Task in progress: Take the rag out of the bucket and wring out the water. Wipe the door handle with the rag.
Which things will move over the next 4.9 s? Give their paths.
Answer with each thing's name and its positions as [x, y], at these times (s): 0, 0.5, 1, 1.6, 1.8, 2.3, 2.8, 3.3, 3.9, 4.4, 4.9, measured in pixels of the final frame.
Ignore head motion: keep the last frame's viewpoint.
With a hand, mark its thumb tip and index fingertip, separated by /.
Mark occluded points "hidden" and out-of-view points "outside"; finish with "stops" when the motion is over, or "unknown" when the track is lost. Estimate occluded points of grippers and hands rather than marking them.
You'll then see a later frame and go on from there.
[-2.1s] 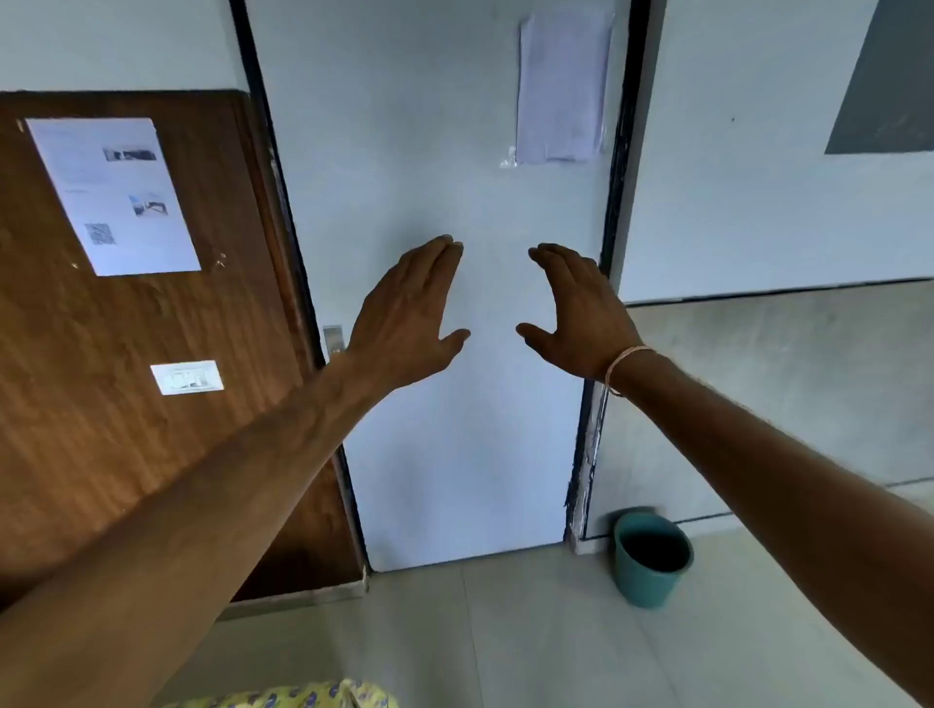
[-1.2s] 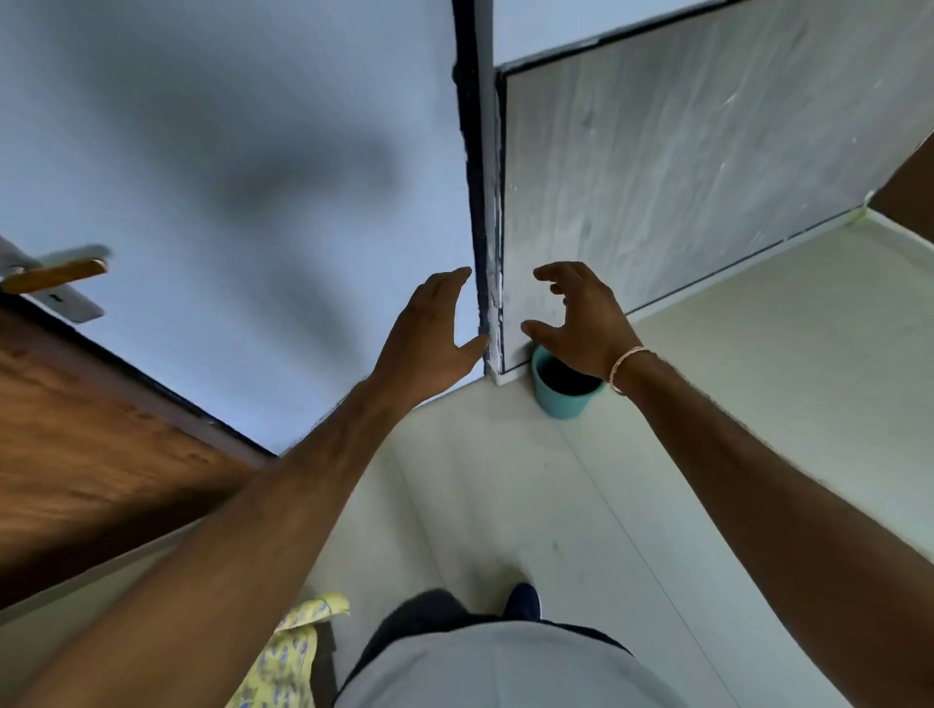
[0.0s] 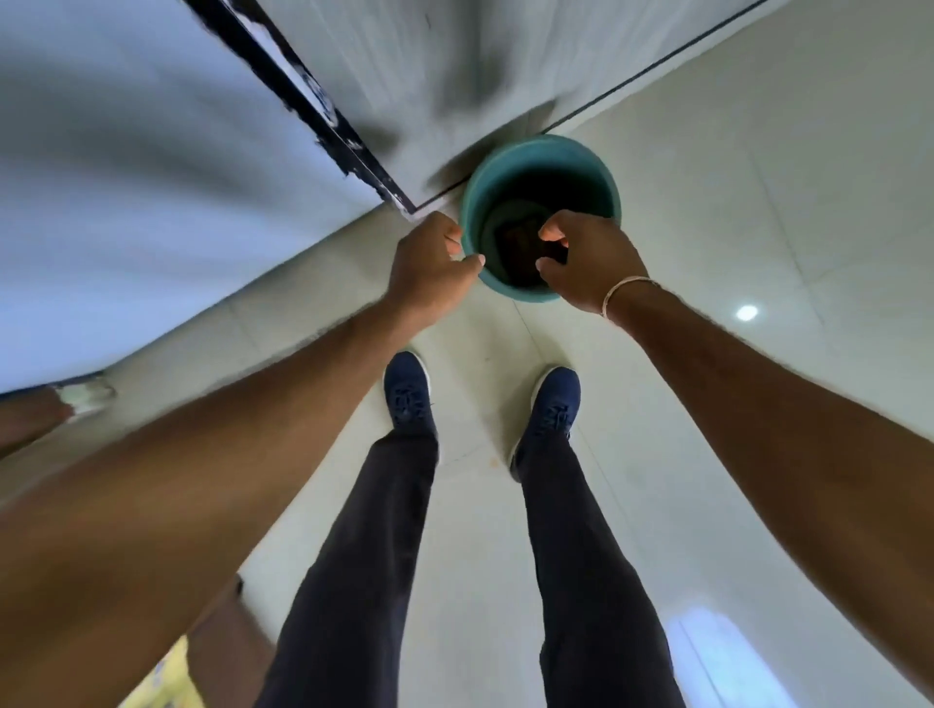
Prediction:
brown cloth rag: [522, 248] [522, 248] [522, 226] [509, 223] [530, 181] [703, 126] hidden hidden hidden hidden hidden
left hand: [480, 261]/[459, 245] [487, 264]/[466, 220] [478, 267]/[463, 223] [499, 251]/[476, 207] [518, 213]/[490, 163] [628, 113]/[663, 107] unknown
right hand: [537, 267]/[543, 238] [523, 247]/[527, 236] [514, 238]/[514, 227] [515, 224]/[525, 218] [537, 208]/[552, 201] [660, 159]/[684, 79] unknown

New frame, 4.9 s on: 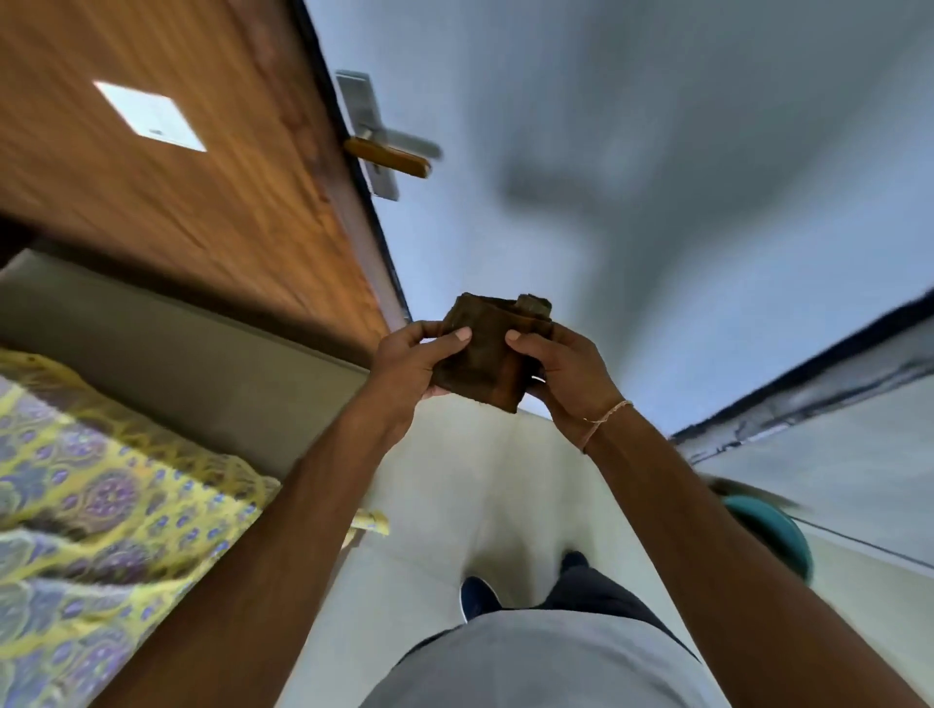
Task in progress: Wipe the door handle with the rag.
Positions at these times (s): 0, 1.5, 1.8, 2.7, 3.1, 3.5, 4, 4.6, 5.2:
brown cloth rag: [492, 350] [350, 205] [360, 167] [377, 141] [372, 139] [388, 141] [372, 142] [363, 143] [343, 139]
left hand: [468, 336]/[457, 335] [334, 175]/[335, 179] [280, 132]/[282, 119] [303, 174]/[270, 95] [299, 149]/[259, 68] [301, 147]/[257, 64] [305, 147]/[259, 66] [307, 146]/[259, 66] [292, 138]/[255, 63]
right hand: [511, 339]/[507, 327] [356, 202]/[371, 192] [357, 179]/[379, 159] [360, 176]/[377, 128] [351, 165]/[379, 128] [369, 172]/[393, 133] [357, 178]/[374, 130] [357, 180]/[366, 130] [334, 153]/[351, 132]

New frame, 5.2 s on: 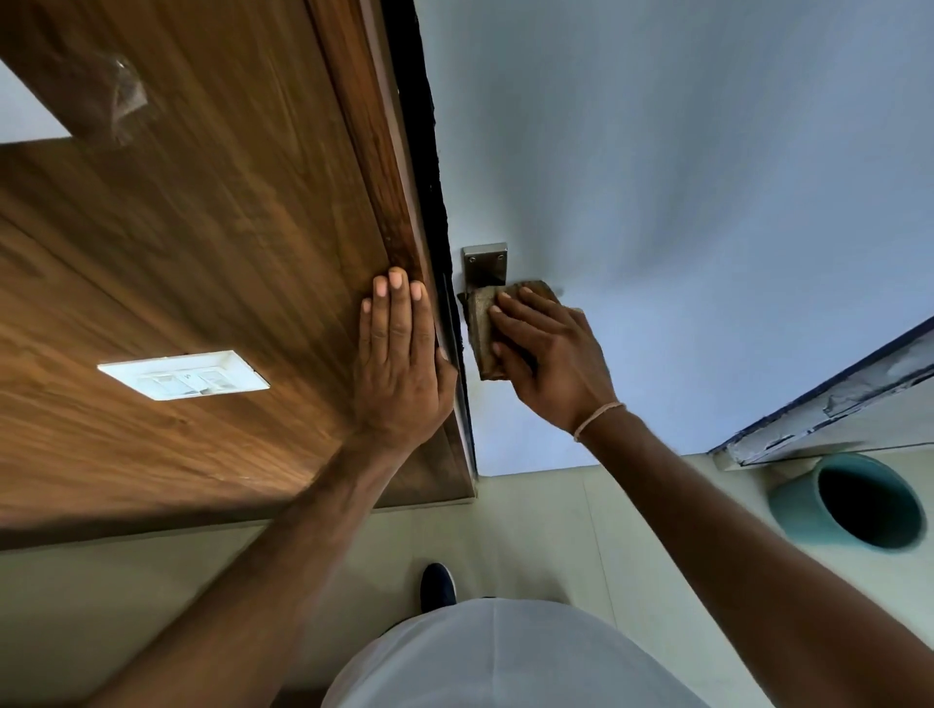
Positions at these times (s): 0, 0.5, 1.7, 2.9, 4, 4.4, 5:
brown cloth rag: [499, 321] [503, 316] [535, 315] [552, 319] [520, 325] [547, 324] [521, 319]
right hand: [500, 342]/[498, 309] [525, 337]/[513, 313] [561, 334]/[552, 298] [565, 337]/[561, 299] [533, 358]/[535, 319] [547, 333]/[547, 308] [509, 318]/[511, 304]

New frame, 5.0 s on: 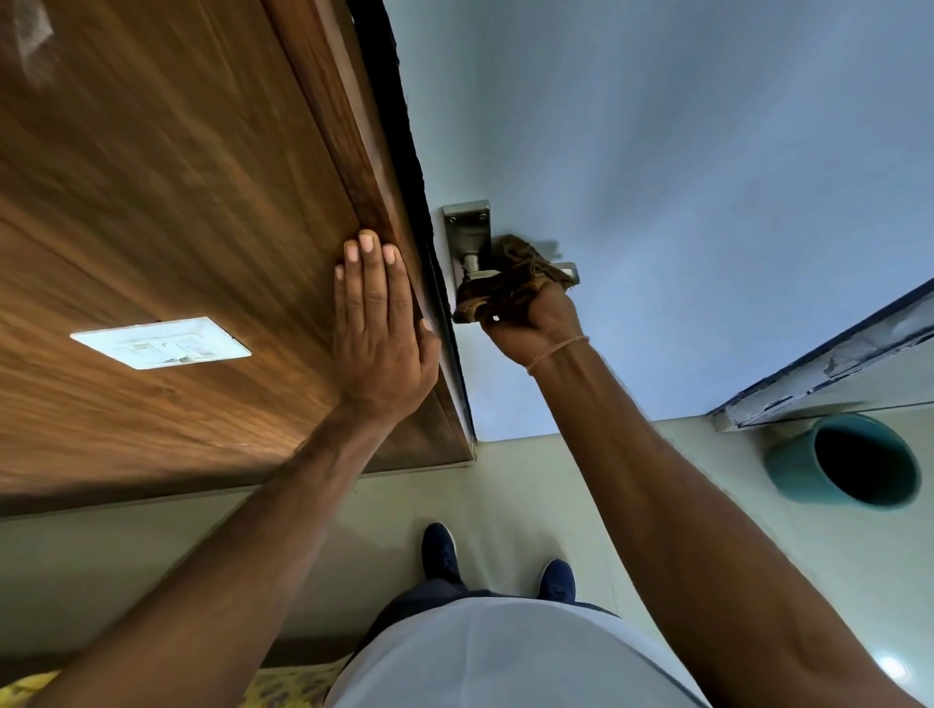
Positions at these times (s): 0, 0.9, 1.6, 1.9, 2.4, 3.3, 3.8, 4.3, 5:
brown cloth rag: [508, 280] [558, 275] [533, 272] [474, 274] [461, 269] [502, 260] [471, 272] [474, 277] [554, 277]
right hand: [494, 279]/[498, 265] [546, 293]/[539, 285] [542, 275]/[540, 261] [496, 288]/[492, 257] [476, 285]/[467, 255] [459, 283]/[446, 282] [503, 277]/[495, 247] [489, 295]/[504, 261] [543, 301]/[557, 274]

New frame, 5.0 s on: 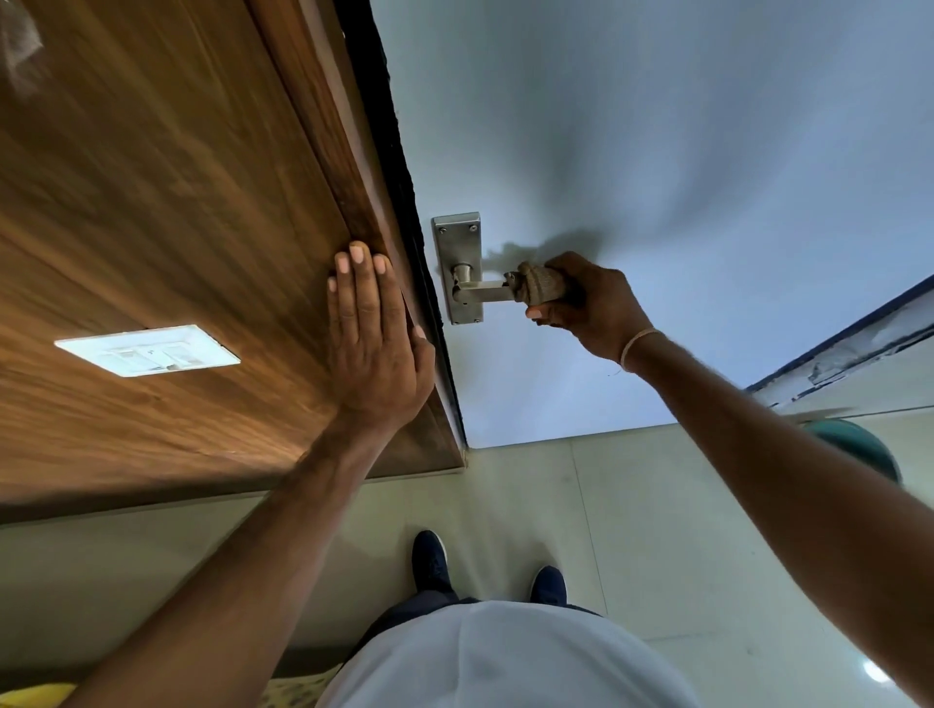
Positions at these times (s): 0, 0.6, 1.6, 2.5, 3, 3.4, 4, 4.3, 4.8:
brown cloth rag: [543, 286] [540, 316] [460, 301] [460, 298] [549, 293] [575, 293] [488, 266] [475, 269] [463, 267]
right hand: [533, 310]/[547, 283] [556, 307]/[535, 297] [464, 327]/[442, 290] [458, 321]/[445, 284] [520, 319]/[535, 303] [532, 324]/[544, 304] [517, 277]/[518, 251] [473, 289]/[485, 256] [476, 288]/[471, 287]

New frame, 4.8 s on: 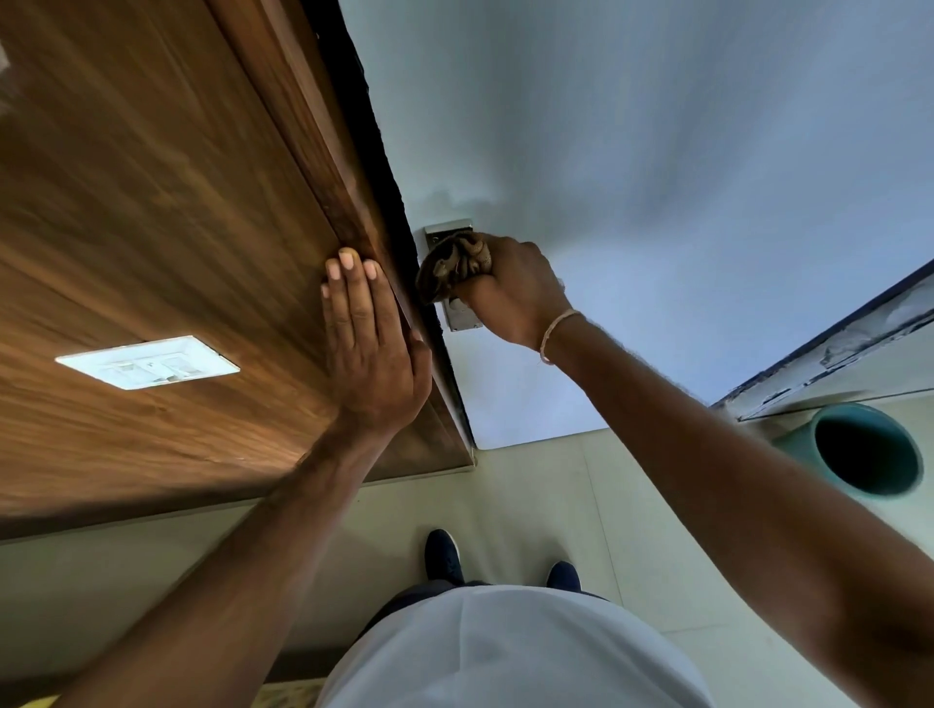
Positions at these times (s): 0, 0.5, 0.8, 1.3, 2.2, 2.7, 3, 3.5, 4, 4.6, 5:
brown cloth rag: [455, 266] [567, 283] [473, 300] [496, 281] [546, 248] [461, 296] [473, 300] [553, 295] [466, 308] [579, 324] [586, 344]
left hand: [405, 326]/[358, 265] [405, 324]/[359, 264] [402, 325]/[358, 265] [404, 325]/[359, 265] [406, 326]/[359, 265] [402, 332]/[360, 265] [405, 333]/[361, 265] [408, 333]/[361, 265] [407, 334]/[361, 265] [444, 349]/[395, 278] [526, 325]/[548, 337]
right hand: [469, 286]/[464, 286] [560, 310]/[541, 284] [465, 342]/[445, 296] [482, 323]/[480, 288] [538, 278]/[545, 273] [496, 297]/[486, 261] [505, 291]/[485, 257] [590, 291]/[571, 243] [507, 301]/[480, 261] [563, 352]/[559, 336] [599, 342]/[575, 325]

